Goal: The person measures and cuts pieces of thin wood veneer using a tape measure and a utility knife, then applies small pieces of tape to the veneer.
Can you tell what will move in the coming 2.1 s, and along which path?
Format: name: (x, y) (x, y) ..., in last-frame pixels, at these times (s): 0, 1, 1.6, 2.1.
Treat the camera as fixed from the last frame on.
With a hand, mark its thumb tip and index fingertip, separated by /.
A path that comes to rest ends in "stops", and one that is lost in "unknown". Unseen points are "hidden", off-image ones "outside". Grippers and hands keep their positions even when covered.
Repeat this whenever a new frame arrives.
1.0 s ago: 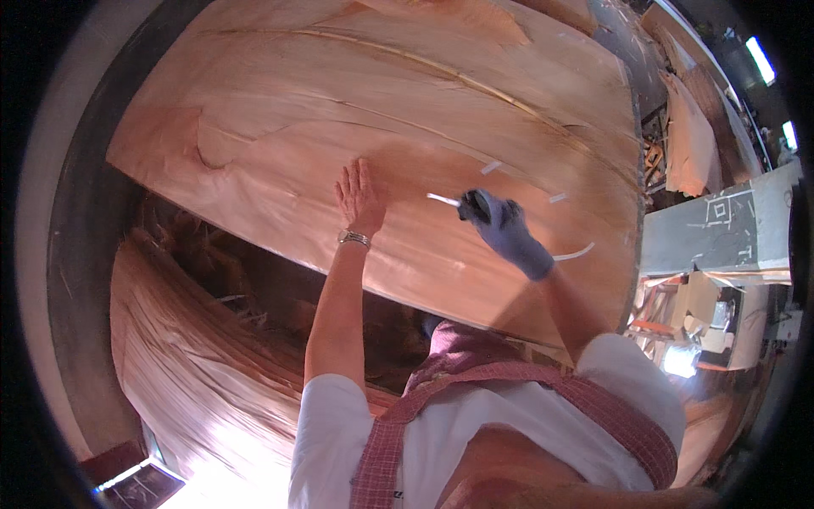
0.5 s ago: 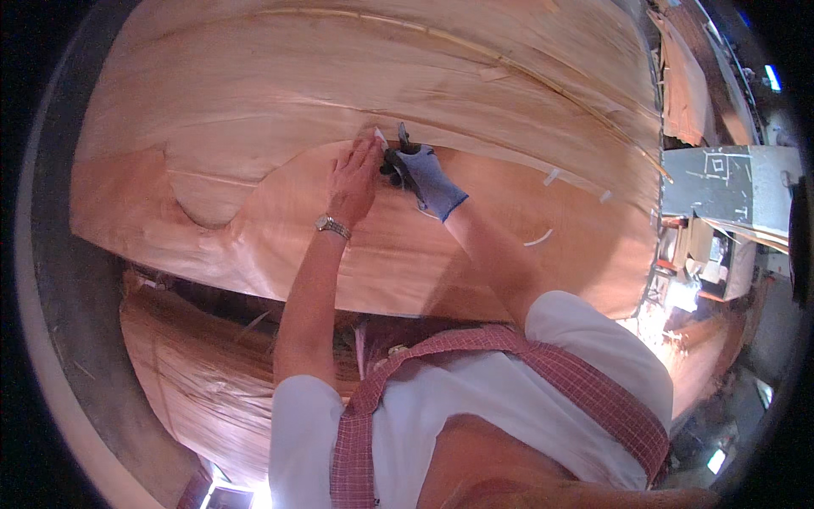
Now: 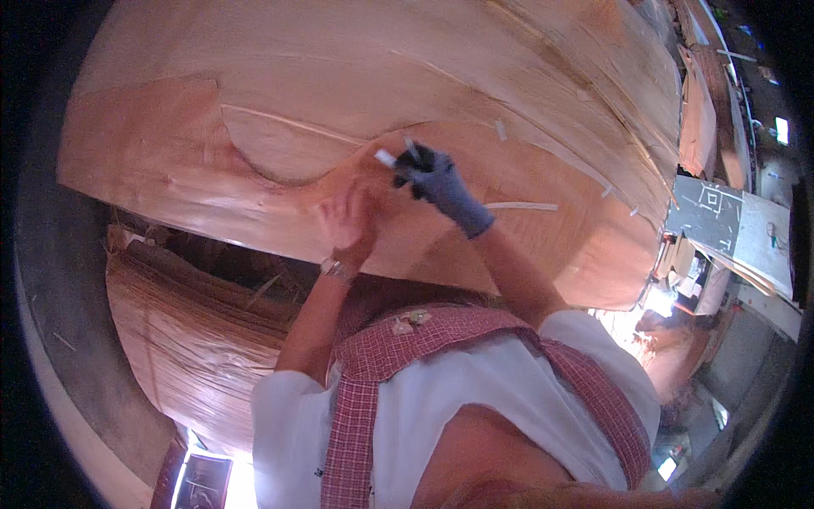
utility knife: (415, 153) (254, 143) (228, 81) (242, 70)
white tape strip: (387, 159) hidden (210, 85) (231, 90)
left hand: (372, 200)/(368, 177) (263, 182)/(240, 155) (205, 112)/(203, 86) (221, 116)/(226, 90)
right hand: (403, 164)/(402, 164) (257, 154)/(267, 141) (214, 96)/(218, 97) (234, 85)/(245, 87)

